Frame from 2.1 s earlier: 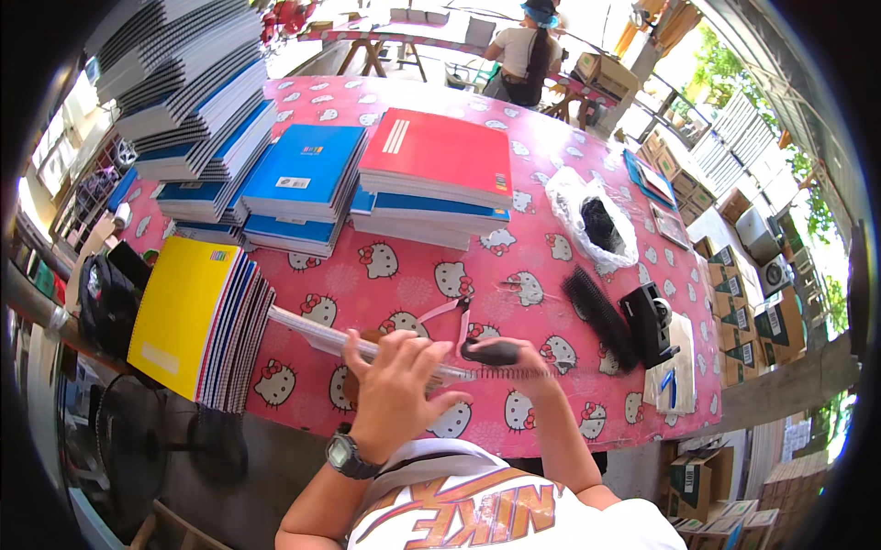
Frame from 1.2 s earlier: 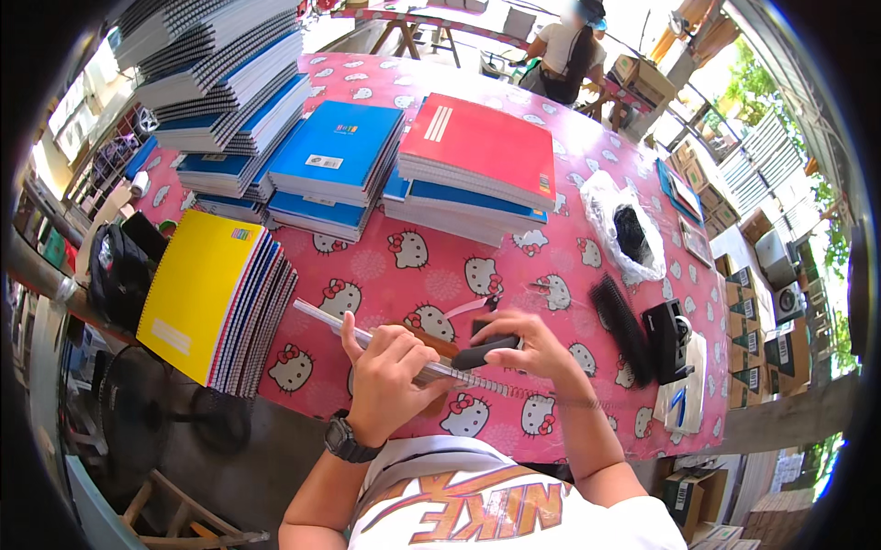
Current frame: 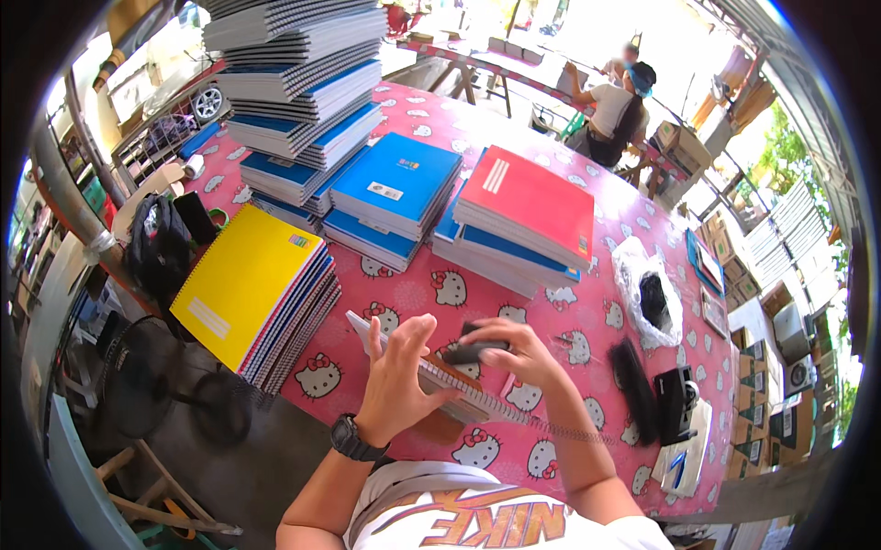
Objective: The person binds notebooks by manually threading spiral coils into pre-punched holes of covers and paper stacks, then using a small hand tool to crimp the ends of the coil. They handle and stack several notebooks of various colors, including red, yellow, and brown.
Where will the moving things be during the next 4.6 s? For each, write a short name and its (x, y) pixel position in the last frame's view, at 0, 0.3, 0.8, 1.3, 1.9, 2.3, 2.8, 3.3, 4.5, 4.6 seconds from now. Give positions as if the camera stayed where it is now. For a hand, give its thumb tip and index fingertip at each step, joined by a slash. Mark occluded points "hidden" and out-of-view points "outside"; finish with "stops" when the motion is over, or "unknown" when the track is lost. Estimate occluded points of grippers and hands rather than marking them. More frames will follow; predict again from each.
beige notebook: (438, 379) (433, 367) (438, 389) (444, 398) (456, 404) (466, 403) (443, 372) (464, 409) (453, 401) (453, 399)
black rubber hand tool: (475, 349) (477, 340) (471, 364) (462, 374) (492, 360) (492, 356) (464, 403) (517, 351) (447, 353) (447, 341)
black spiral coil: (512, 412) (498, 392) (489, 418) (501, 437) (492, 414) (506, 420) (469, 362) (500, 417) (477, 404) (475, 402)
left hand: (459, 391)/(434, 314) (410, 347)/(345, 292) (405, 353)/(396, 331) (423, 373)/(410, 340) (423, 366)/(408, 341) (428, 361)/(414, 331) (443, 337)/(431, 323) (445, 374)/(446, 349) (410, 352)/(401, 315) (409, 352)/(401, 315)
right hand: (485, 368)/(465, 352) (480, 362)/(464, 349) (482, 362)/(475, 345) (475, 397)/(463, 371) (500, 378)/(484, 366) (501, 379)/(497, 360) (496, 430)/(486, 426) (530, 382)/(521, 361) (469, 360)/(460, 339) (464, 358)/(455, 337)

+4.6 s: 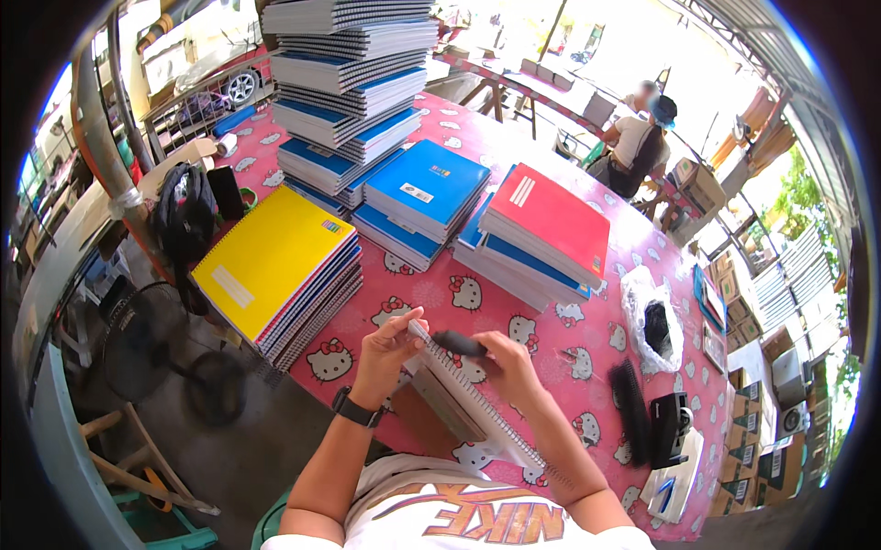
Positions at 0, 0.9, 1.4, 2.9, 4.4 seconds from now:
beige notebook: (461, 396) (520, 418) (534, 422) (245, 276) (263, 252)
black rubber hand tool: (458, 344) (541, 384) (553, 381) stops
black spiral coil: (482, 401) (535, 407) (553, 400) (291, 275) (296, 299)
left hand: (425, 346)/(421, 310) (478, 358)/(486, 342) (502, 390)/(503, 373) (320, 146)/(291, 171) (359, 241)/(354, 223)
right hand: (476, 359)/(470, 337) (541, 399)/(554, 364) (519, 393)/(532, 373) (559, 416)/(564, 396) (530, 245)/(537, 234)

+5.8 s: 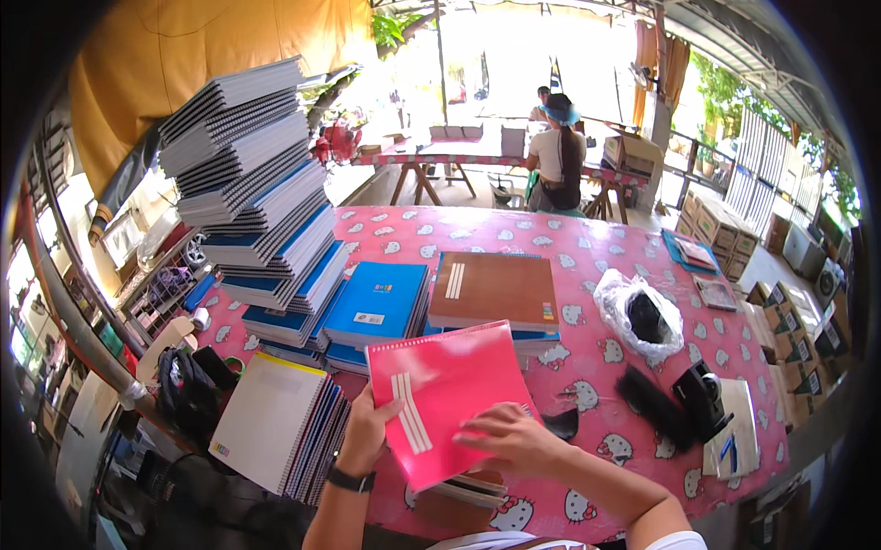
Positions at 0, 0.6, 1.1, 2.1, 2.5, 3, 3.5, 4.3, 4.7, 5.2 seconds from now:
red notebook: (447, 401) (488, 471) (473, 477) (441, 470) (434, 465) (425, 455) stops
black spiral coil: hidden hidden hidden hidden (638, 437) (601, 412) (565, 468) (539, 471) (537, 472) (525, 473)
left hand: (401, 399)/(400, 379) (417, 452)/(414, 436) (403, 460)/(402, 445) (357, 432)/(366, 427) (342, 431)/(348, 416) (493, 482)/(494, 450) (526, 480)/(508, 465) (516, 476)/(516, 447) (507, 477)/(512, 447) (502, 476)/(506, 474)
right hand: (476, 468)/(459, 434) (534, 493)/(533, 483) (519, 512)/(515, 496) (630, 424)/(639, 414) (635, 417)/(640, 414) (602, 428)/(597, 405) (554, 475)/(542, 456) (536, 479)/(524, 467) (535, 485)/(521, 467) (530, 479)/(523, 466)

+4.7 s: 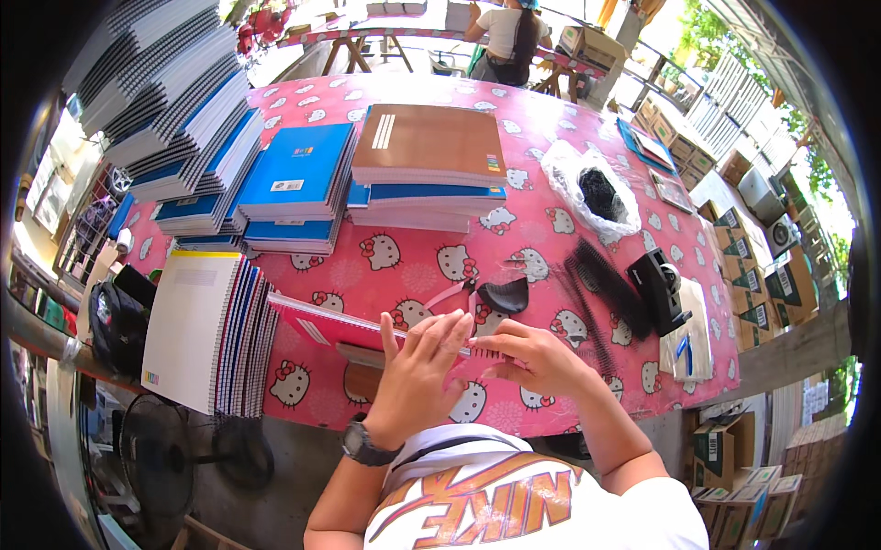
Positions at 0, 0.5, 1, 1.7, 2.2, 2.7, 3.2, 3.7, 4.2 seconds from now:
black rubber hand tool: (504, 296) (504, 296) (504, 296) (504, 296) (504, 296) (504, 296) (501, 294) (576, 381) (513, 315)
black spiral coil: (493, 352) (479, 353) (477, 354) (477, 363) (481, 355) (494, 356) (512, 388) (522, 357) (518, 347)
left hand: (457, 359)/(461, 319) (452, 357)/(457, 354) (449, 362)/(453, 364) (446, 376)/(451, 373) (451, 359)/(455, 346) (464, 363)/(473, 346) (471, 369)/(466, 357) (482, 351)/(475, 348) (483, 358)/(474, 348)
right hand: (491, 367)/(474, 346) (485, 360)/(476, 344) (481, 356)/(471, 346) (476, 371)/(469, 359) (477, 375)/(472, 357) (485, 363)/(484, 349) (494, 302)/(525, 270) (631, 381)/(560, 386) (551, 318)/(502, 300)

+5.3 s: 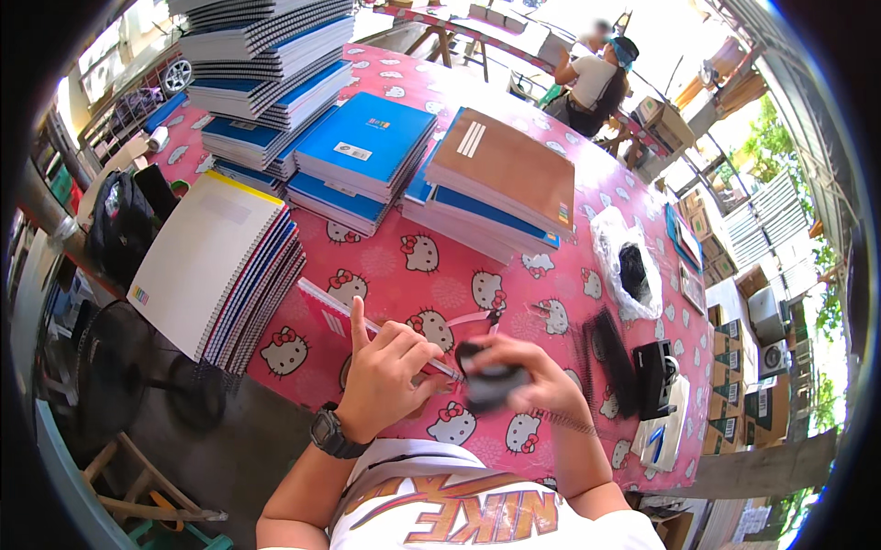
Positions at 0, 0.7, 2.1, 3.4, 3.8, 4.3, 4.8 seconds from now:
red notebook: (365, 327) (396, 350) (399, 350) (420, 360) (418, 358) (452, 373) (481, 403)
black rubber hand tool: (491, 381) (457, 362) (451, 344) (403, 312) (394, 320) (438, 324) (438, 324)
black spiral coil: (530, 410) (534, 410) (455, 382) (459, 380) (429, 366) (459, 360) (502, 388)
left hand: (444, 378)/(433, 357) (406, 361)/(397, 335) (359, 321)/(339, 278) (360, 316)/(353, 285) (361, 313)/(354, 280) (376, 312)/(382, 287) (460, 372)/(461, 351)
right hand: (514, 409)/(474, 370) (492, 373)/(451, 342) (450, 359)/(425, 326) (410, 318)/(402, 302) (411, 325)/(389, 308) (449, 324)/(455, 286) (473, 384)/(491, 368)

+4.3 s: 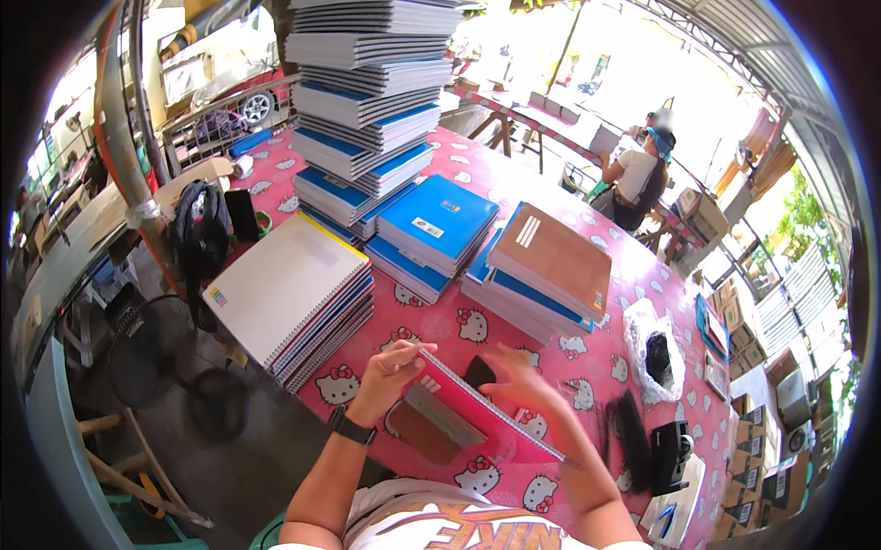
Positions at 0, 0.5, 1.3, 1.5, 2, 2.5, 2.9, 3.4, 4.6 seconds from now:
red notebook: (482, 417) (509, 430) (362, 303) (243, 273) (271, 284) (269, 287) (272, 287) stops
brown notebook: (553, 258) (553, 258) (553, 258) (553, 258) (553, 258) (544, 246) (548, 241) (433, 409) (438, 382)
black spiral coil: (490, 403) (522, 410) (336, 221) (204, 225) (234, 253) (236, 254) stops
left hand: (423, 362)/(431, 342) (491, 412)/(493, 395) (223, 278)/(242, 282) (168, 274)/(173, 278) (320, 324)/(307, 290) (309, 317)/(305, 293) (316, 318)/(309, 292) (358, 366)/(370, 356) (364, 351)/(368, 337)
right hand: (481, 384)/(489, 353) (500, 420)/(516, 407) (638, 379)/(665, 349) (574, 378)/(583, 360) (539, 297)/(544, 288) (536, 281)/(537, 274) (549, 268)/(548, 263) (452, 469)/(437, 450) (511, 438)/(509, 431)

